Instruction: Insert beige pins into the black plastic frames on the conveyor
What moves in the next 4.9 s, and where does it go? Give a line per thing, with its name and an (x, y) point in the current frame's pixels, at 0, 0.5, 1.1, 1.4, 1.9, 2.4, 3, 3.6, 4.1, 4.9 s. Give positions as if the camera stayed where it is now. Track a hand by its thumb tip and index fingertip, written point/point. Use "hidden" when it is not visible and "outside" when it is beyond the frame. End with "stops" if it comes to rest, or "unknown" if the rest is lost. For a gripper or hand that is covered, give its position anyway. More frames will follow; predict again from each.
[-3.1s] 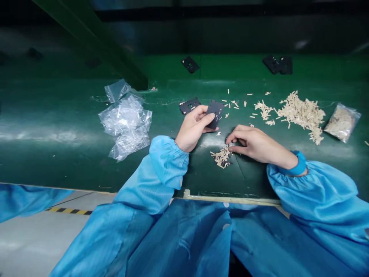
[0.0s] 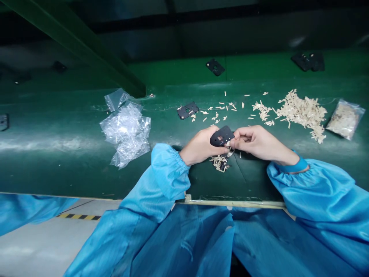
black plastic frame: (221, 137) (217, 131) (215, 125) (216, 126) (216, 128) (214, 125) (216, 126) (216, 126) (216, 129) (212, 119)
small black strip with beige backing: (229, 143) (230, 140) (226, 138) (226, 138) (226, 138) (226, 136) (226, 137) (227, 134) (233, 127) (232, 131)
left hand: (229, 150)/(222, 140) (227, 142)/(220, 136) (225, 132)/(218, 130) (226, 132)/(218, 130) (225, 134)/(217, 131) (222, 131)/(214, 128) (226, 135)/(219, 130) (226, 134)/(218, 131) (228, 139)/(218, 125) (216, 127)/(213, 120)
right hand: (228, 145)/(236, 148) (231, 143)/(233, 144) (226, 138)/(230, 139) (226, 136)/(230, 138) (226, 139)/(229, 140) (228, 139)/(230, 139) (227, 140)/(231, 140) (231, 135)/(228, 137) (236, 127)/(237, 124) (233, 133)/(239, 136)

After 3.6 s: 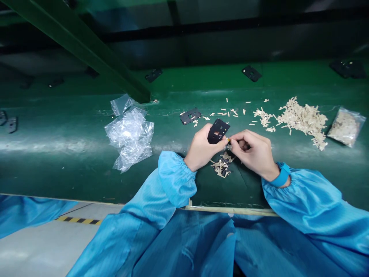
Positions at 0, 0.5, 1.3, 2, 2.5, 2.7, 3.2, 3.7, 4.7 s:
black plastic frame: (218, 132) (218, 135) (214, 125) (219, 135) stops
small black strip with beige backing: (229, 140) (235, 133) (234, 137) (230, 146) (228, 146) (229, 146) (229, 147) (229, 147) (232, 139)
left hand: (228, 139)/(220, 136) (229, 145)/(220, 131) (218, 133)/(215, 126) (222, 135)/(219, 130) (219, 135)/(219, 131) (220, 135)/(220, 130) (220, 135)/(220, 130) (221, 135)/(220, 130) (223, 132)/(219, 129)
right hand: (232, 141)/(230, 143) (238, 133)/(239, 130) (235, 139)/(240, 142) (232, 144)/(238, 146) (231, 146)/(236, 149) (230, 146)/(236, 149) (229, 145)/(235, 148) (230, 145)/(235, 147) (231, 143)/(237, 146)

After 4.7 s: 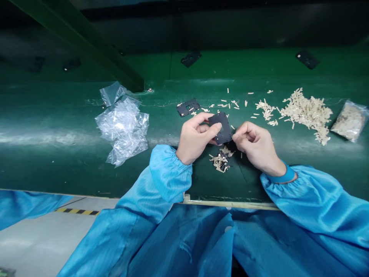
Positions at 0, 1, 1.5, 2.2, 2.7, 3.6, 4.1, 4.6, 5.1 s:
black plastic frame: (220, 129) (225, 127) (223, 124) (226, 127) (225, 127) (220, 127) (225, 121) (231, 123) (229, 123)
left hand: (223, 125)/(219, 121) (223, 124)/(218, 121) (220, 123)/(215, 119) (222, 125)/(219, 121) (223, 124)/(220, 121) (222, 123)/(218, 120) (221, 122)/(210, 121) (224, 124)/(211, 125) (222, 122)/(207, 126)
right hand: (232, 136)/(238, 140) (232, 136)/(239, 141) (236, 130)/(237, 135) (233, 135)/(235, 141) (235, 133)/(235, 140) (225, 141)/(229, 135) (238, 131)/(241, 123) (239, 132)/(241, 133) (237, 134)/(237, 135)

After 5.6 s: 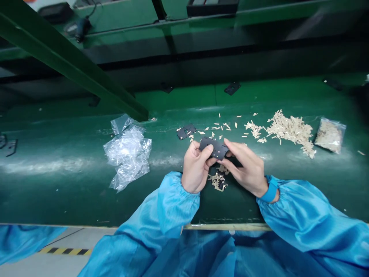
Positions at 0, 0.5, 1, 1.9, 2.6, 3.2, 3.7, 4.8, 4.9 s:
black plastic frame: (213, 148) (212, 146) (288, 96) stops
black plastic frame: (167, 88) (167, 88) (181, 109) (206, 146) (213, 156) (208, 150) (208, 150) (206, 146) (208, 149)
small black strip with beige backing: hidden hidden hidden (228, 167) (228, 153) (221, 153) (223, 156) (224, 152) (224, 152)
left hand: (215, 144)/(204, 148) (213, 141)/(204, 147) (192, 98)/(191, 94) (213, 142)/(205, 134) (220, 152)/(220, 154) (225, 153)/(217, 149) (222, 154)/(214, 150) (215, 150)/(212, 143) (222, 152)/(216, 147)
right hand: (222, 161)/(224, 140) (224, 160)/(221, 152) (254, 121)/(251, 116) (232, 167)/(232, 167) (230, 157)/(230, 155) (229, 155)/(221, 155) (223, 156)/(227, 157) (226, 155)/(228, 154) (224, 155)/(228, 154)

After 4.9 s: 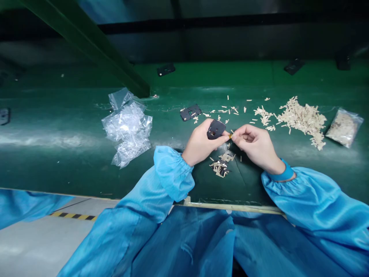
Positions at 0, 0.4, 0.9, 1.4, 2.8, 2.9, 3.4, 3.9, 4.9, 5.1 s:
black plastic frame: (216, 130) (215, 129) (212, 127) (217, 139) (222, 132) (222, 132) (223, 132) (223, 132) (220, 127) (220, 129)
small black strip with beige backing: (230, 136) (228, 136) (227, 133) (230, 144) (230, 144) (230, 144) (230, 143) (231, 141) (232, 133) (233, 134)
left hand: (228, 136)/(222, 131) (227, 136)/(221, 132) (224, 134)/(219, 127) (232, 149)/(227, 131) (225, 132)/(220, 131) (225, 133)/(220, 131) (226, 132)/(221, 131) (227, 132)/(220, 132) (223, 126)/(216, 125) (224, 128)/(217, 125)
right hand: (230, 139)/(234, 139) (232, 140)/(231, 138) (255, 121)/(252, 127) (232, 144)/(235, 153) (231, 145)/(235, 146) (231, 146)/(235, 146) (230, 145)/(234, 145) (228, 144)/(235, 144) (233, 135)/(232, 136) (235, 134)/(237, 138)

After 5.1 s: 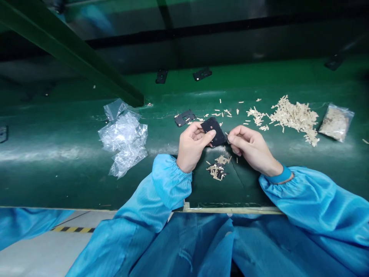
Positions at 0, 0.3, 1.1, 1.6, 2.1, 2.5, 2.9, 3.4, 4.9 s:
black plastic frame: (213, 132) (215, 133) (217, 134) (221, 137) (214, 132) (214, 133) (213, 132) (215, 134) (331, 47)
left hand: (217, 132)/(210, 129) (218, 133)/(212, 130) (219, 133)/(213, 132) (223, 137)/(216, 136) (217, 132)/(206, 130) (218, 131)/(203, 134) (217, 130)/(204, 132) (219, 131)/(207, 135) (210, 77)/(205, 73)
right hand: (228, 136)/(231, 140) (227, 137)/(230, 142) (228, 139)/(231, 143) (229, 135)/(233, 144) (231, 132)/(235, 142) (229, 135)/(235, 143) (228, 135)/(230, 141) (229, 138)/(230, 137) (243, 120)/(241, 117)

